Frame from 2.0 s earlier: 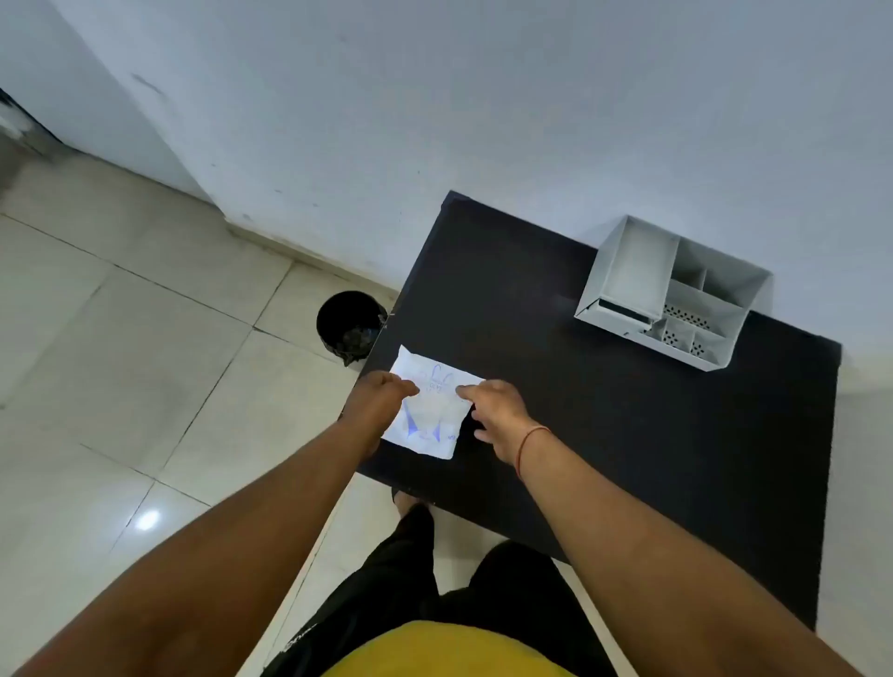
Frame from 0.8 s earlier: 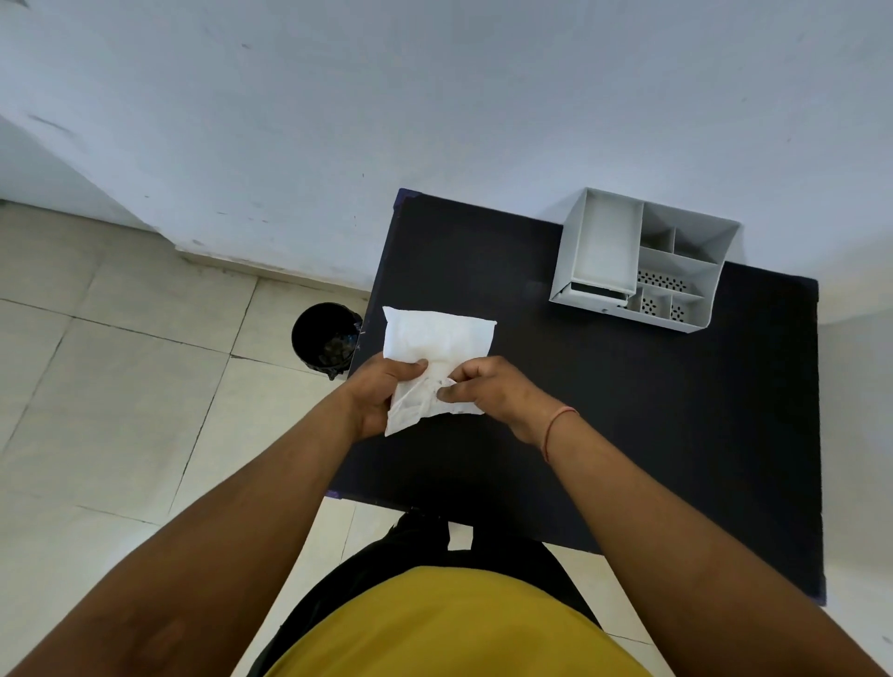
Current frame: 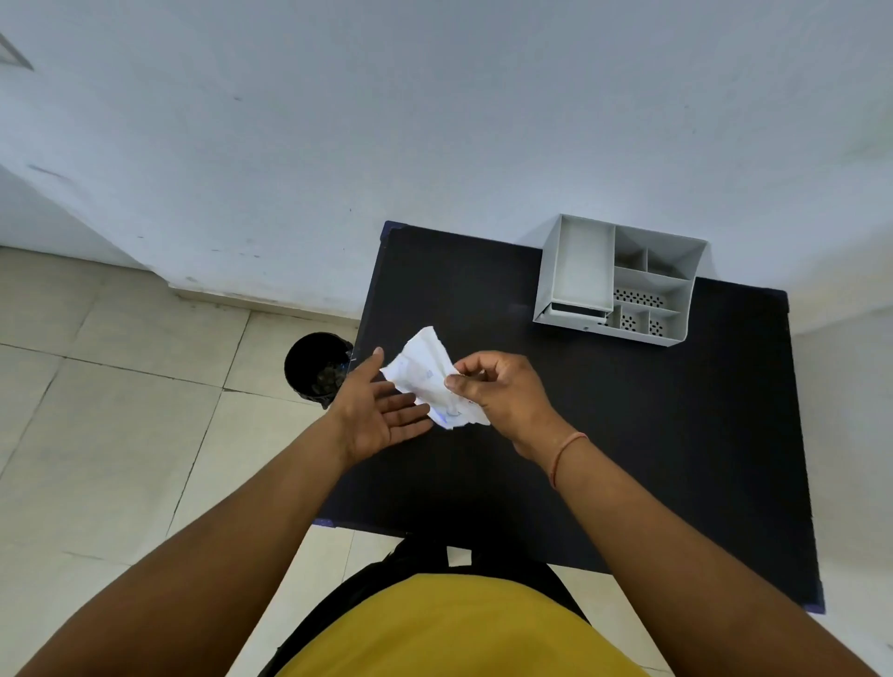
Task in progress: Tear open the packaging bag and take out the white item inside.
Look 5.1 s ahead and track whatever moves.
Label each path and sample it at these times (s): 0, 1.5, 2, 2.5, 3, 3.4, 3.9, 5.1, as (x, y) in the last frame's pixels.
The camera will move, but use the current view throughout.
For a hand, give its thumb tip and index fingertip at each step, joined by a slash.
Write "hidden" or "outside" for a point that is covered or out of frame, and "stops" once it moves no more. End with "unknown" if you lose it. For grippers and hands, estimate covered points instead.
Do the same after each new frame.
white paper packaging bag with blue print: (433, 381) (472, 431) (468, 412) (482, 401) (481, 402) (484, 387) (488, 365) (476, 419)
left hand: (394, 352)/(414, 386) (470, 367)/(475, 403) (442, 379)/(437, 386) (441, 404)/(457, 376) (445, 393)/(460, 367) (443, 375)/(460, 355) (449, 351)/(465, 330) (454, 399)/(463, 384)
right hand: (449, 380)/(452, 375) (500, 423)/(479, 409) (492, 446)/(488, 375) (566, 398)/(524, 378) (580, 352)/(553, 358) (608, 336)/(586, 341) (603, 368)/(567, 327) (523, 427)/(521, 429)

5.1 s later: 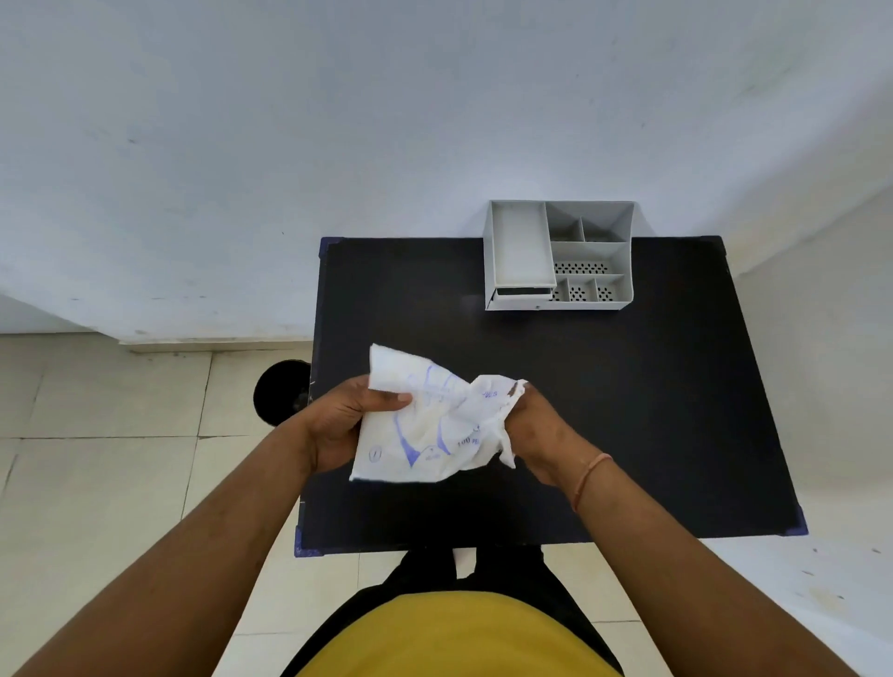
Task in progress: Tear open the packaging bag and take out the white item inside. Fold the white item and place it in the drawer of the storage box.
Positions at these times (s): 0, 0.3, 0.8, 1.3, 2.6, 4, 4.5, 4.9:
white paper packaging bag with blue print: (433, 420) (458, 420) (468, 406) (449, 433) (403, 436) stops
bundle of white plastic gloves: hidden hidden (546, 410) (530, 428) (539, 382) (581, 375) (585, 372) (576, 327)
left hand: (408, 404)/(417, 387) (408, 404)/(417, 403) (361, 418)/(365, 407) (421, 418)/(412, 422) (537, 343)/(542, 344) (572, 336)/(577, 350) (555, 336)/(568, 352) (580, 319)/(563, 321)
right hand: (481, 418)/(478, 421) (493, 424)/(487, 424) (541, 418)/(542, 401) (524, 437)/(523, 415) (568, 394)/(561, 377) (595, 357)/(577, 352) (597, 361)/(588, 348) (600, 335)/(579, 319)

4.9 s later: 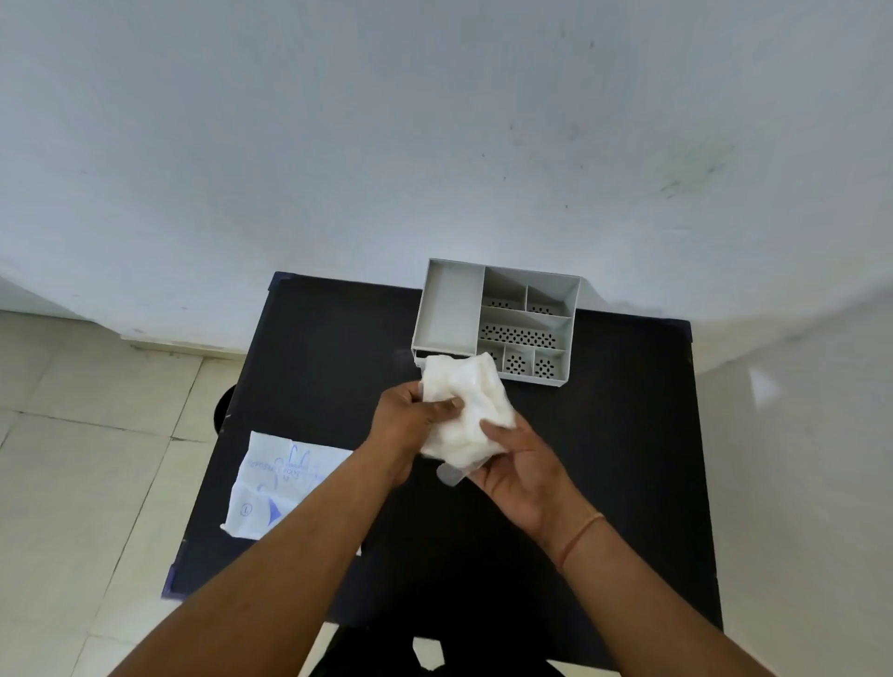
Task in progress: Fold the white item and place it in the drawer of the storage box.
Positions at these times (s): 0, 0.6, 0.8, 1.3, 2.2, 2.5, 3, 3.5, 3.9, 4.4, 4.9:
bundle of white plastic gloves: (462, 410) (508, 392) (506, 414) (499, 430) (432, 386) (436, 385) stops
small grey organizer drawer: (434, 356) (441, 358) (444, 359) (442, 363) (434, 384) stops
left hand: (465, 403)/(454, 400) (433, 364)/(442, 368) (435, 370)/(443, 375) (432, 373)/(441, 380) (397, 402)/(402, 390) (410, 385)/(426, 367) (423, 390)/(429, 379) (417, 384)/(429, 376) (416, 394)/(417, 393) (419, 391)/(415, 364) (417, 383)/(418, 375)
right hand: (480, 425)/(470, 401) (517, 414)/(517, 389) (510, 437)/(514, 409) (504, 459)/(504, 426) (442, 405)/(442, 387) (436, 400)/(440, 388) (452, 400)/(462, 389) (453, 394)/(463, 386) (445, 396)/(453, 367) (461, 383)/(466, 367) (429, 413)/(440, 377)

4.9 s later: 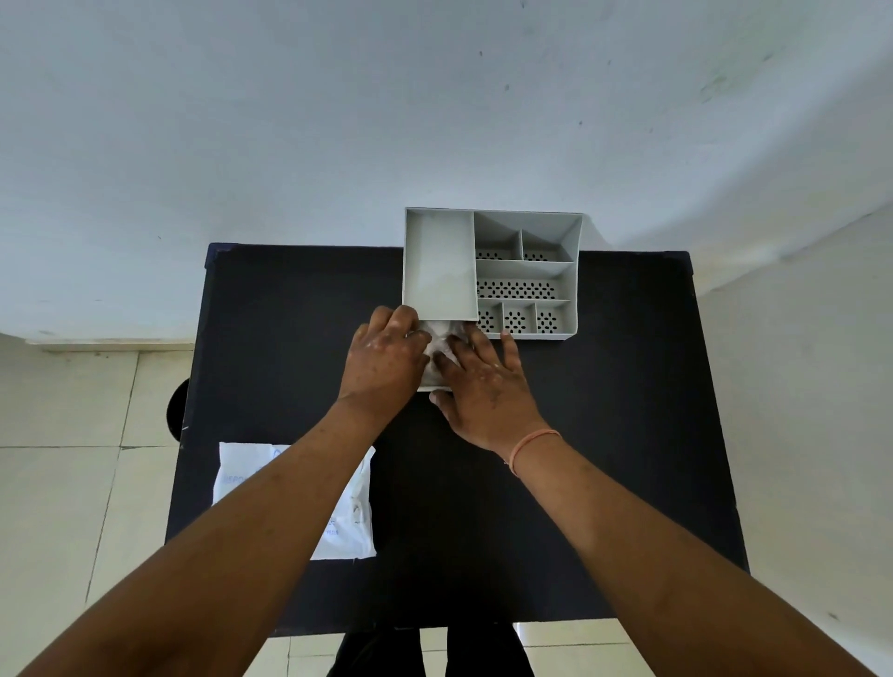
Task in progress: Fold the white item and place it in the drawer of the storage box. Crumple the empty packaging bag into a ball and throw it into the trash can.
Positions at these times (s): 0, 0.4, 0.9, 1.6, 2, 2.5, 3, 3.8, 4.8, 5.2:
white paper packaging bag with blue print: (293, 500) (293, 500) (293, 500) (293, 500) (293, 500) (293, 500) (293, 500) (289, 505) (198, 522) (4, 538)
bundle of white plastic gloves: (440, 352) (436, 347) (439, 343) (438, 333) (438, 329) hidden hidden hidden hidden hidden
small grey organizer drawer: (438, 359) (438, 359) (438, 349) (439, 340) (437, 336) stops
left hand: (414, 359)/(413, 351) (425, 372)/(416, 369) (414, 380)/(419, 337) (413, 363)/(429, 348) (414, 346)/(432, 325) (408, 330)/(409, 311) (397, 322)/(400, 327) (295, 461)/(274, 440) (178, 535)/(179, 509) outside
right hand: (434, 393)/(439, 349) (445, 390)/(441, 350) (468, 374)/(458, 358) (465, 367)/(455, 340) (460, 355)/(453, 340) (466, 332)/(467, 330) (474, 328)/(474, 321) (342, 462)/(364, 418) (191, 486)/(197, 470) (43, 520)/(12, 512)

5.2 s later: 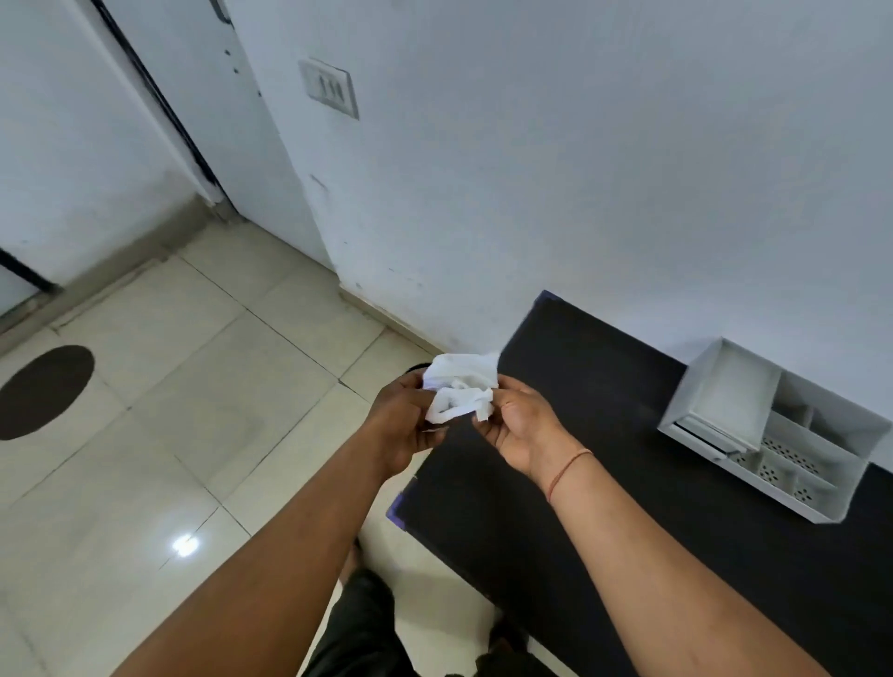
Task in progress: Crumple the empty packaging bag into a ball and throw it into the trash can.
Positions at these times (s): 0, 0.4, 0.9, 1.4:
white paper packaging bag with blue print: (459, 387) (316, 279) (324, 246) (393, 303)
left hand: (434, 388)/(441, 371) (331, 311)/(332, 308) (347, 268)/(348, 269) (385, 294)/(385, 295)
right hand: (475, 390)/(465, 376) (365, 310)/(365, 302) (367, 284)/(375, 280) (405, 338)/(408, 333)

